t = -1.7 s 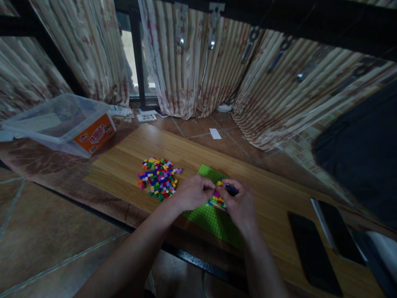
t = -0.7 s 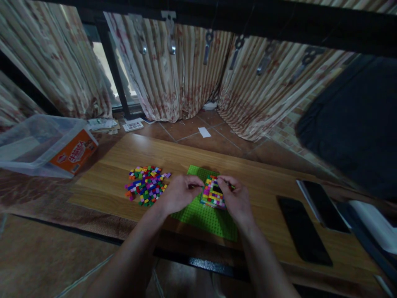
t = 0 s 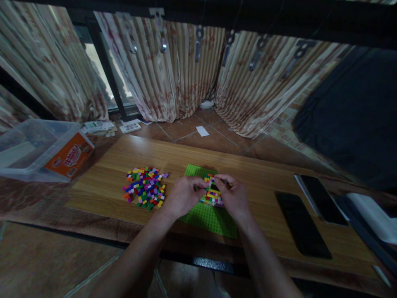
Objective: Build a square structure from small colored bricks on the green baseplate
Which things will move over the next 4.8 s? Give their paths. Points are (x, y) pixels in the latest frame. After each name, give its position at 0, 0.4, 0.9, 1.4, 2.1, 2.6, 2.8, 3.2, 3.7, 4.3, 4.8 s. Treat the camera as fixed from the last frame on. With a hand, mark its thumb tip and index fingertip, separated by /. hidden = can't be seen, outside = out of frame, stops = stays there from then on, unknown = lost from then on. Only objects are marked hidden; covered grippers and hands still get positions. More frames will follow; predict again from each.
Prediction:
small dark green brick: hidden hidden (178, 179) (178, 179) (178, 179) (179, 178) (197, 184) (202, 188) (204, 186) (202, 185) hidden
left hand: (204, 191)/(210, 191) (203, 190)/(209, 189) (202, 190)/(208, 188) (203, 191)/(209, 188) (168, 181)/(172, 181) (178, 180)/(182, 183) (197, 187)/(201, 189) (203, 191)/(203, 192) (206, 191)/(204, 190) (202, 187)/(204, 190) (203, 187)/(204, 191)
right hand: (216, 179)/(213, 178) (213, 183)/(211, 178) (210, 187)/(210, 177) (210, 186)/(210, 177) (217, 178)/(217, 174) (218, 178)/(217, 175) (219, 178)/(218, 175) (219, 178)/(218, 175) (220, 178)/(218, 175) (218, 180)/(216, 176) (214, 182)/(213, 177)

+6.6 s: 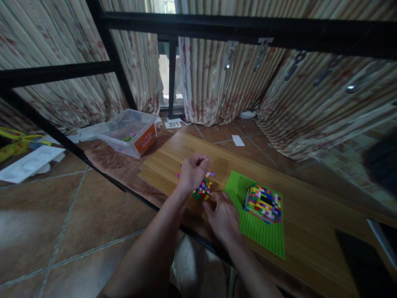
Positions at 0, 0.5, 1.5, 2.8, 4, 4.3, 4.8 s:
small yellow brick: (207, 197) (218, 191) (259, 200) hidden hidden hidden hidden
left hand: (209, 161)/(210, 164) (219, 172)/(217, 180) (261, 199)/(253, 196) (251, 198)/(252, 202) (250, 197)/(251, 201) (249, 197)/(252, 202) (250, 188)/(248, 195)
right hand: (208, 201)/(208, 196) (217, 193)/(217, 193) (264, 202)/(258, 198) (262, 201)/(263, 193) (261, 199)/(261, 191) stops

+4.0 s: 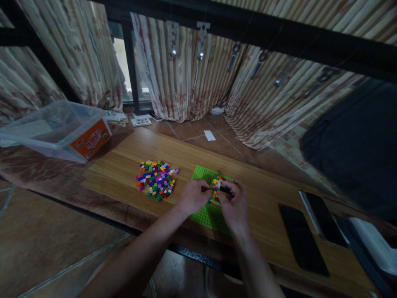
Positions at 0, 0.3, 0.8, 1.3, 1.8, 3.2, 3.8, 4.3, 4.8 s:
left hand: (211, 191)/(213, 195) (210, 191)/(213, 195) (209, 182)/(208, 189) (207, 190)/(209, 187) (212, 191)/(215, 188) (211, 196)/(214, 187) (186, 181)/(188, 179) (144, 192)/(134, 192) (142, 183)/(142, 186)

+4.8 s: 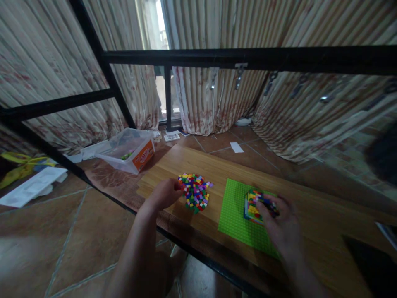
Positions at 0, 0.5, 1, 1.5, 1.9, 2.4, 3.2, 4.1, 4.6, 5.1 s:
small orange brick: (181, 187) (243, 206) (252, 203) (276, 205) (253, 208) (253, 207) (251, 208) (254, 204) (262, 199) (257, 209)
small magenta brick: hidden hidden (245, 201) (237, 201) (232, 201) hidden hidden hidden hidden (248, 211)
left hand: (182, 193)/(182, 195) (239, 209)/(239, 212) (254, 208)/(251, 210) (243, 200)/(240, 202) (244, 205)/(243, 209) (248, 208)/(249, 214) (248, 207)/(248, 212) (260, 207)/(253, 207) (257, 209)/(252, 210) (251, 213)/(251, 215)

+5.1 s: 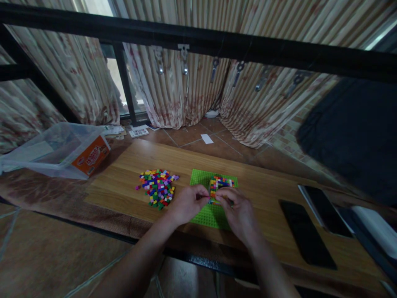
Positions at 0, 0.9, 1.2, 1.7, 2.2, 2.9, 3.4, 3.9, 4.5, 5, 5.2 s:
small lavender brick: (176, 177) (176, 177) (176, 177) (176, 177) (176, 177) (176, 177) (176, 177) (176, 177) (179, 179) (205, 176) (213, 173)
left hand: (210, 200)/(210, 202) (209, 200)/(212, 202) (209, 198)/(213, 200) (210, 197)/(213, 200) (211, 198)/(212, 196) (210, 197)/(213, 190) (209, 197)/(213, 190) (193, 187)/(197, 180) (178, 178)/(182, 180) (205, 178)/(208, 178) (211, 173)/(215, 174)
right hand: (217, 196)/(213, 197) (216, 196)/(219, 193) (216, 196)/(219, 193) (219, 193)/(221, 192) (217, 194)/(219, 192) (216, 191)/(219, 192) (214, 191)/(218, 191) (219, 189)/(219, 191) (230, 186)/(227, 185) unknown

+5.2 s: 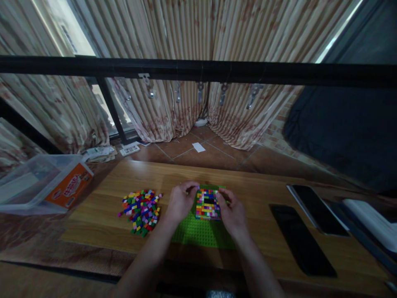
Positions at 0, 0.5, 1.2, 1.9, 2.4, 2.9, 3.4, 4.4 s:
left hand: (196, 189)/(200, 189) (199, 190)/(203, 192) (198, 195)/(203, 194) (129, 200)/(136, 194) (131, 195)/(134, 194) (195, 201)/(194, 198) (203, 203)/(201, 202) (190, 204)/(197, 195)
right hand: (218, 194)/(217, 190) (217, 192)/(215, 190) (214, 197)/(215, 194) (214, 201)/(216, 197) (214, 200)/(215, 197) (203, 201)/(201, 196) (202, 201)/(200, 201) (199, 196)/(194, 196)

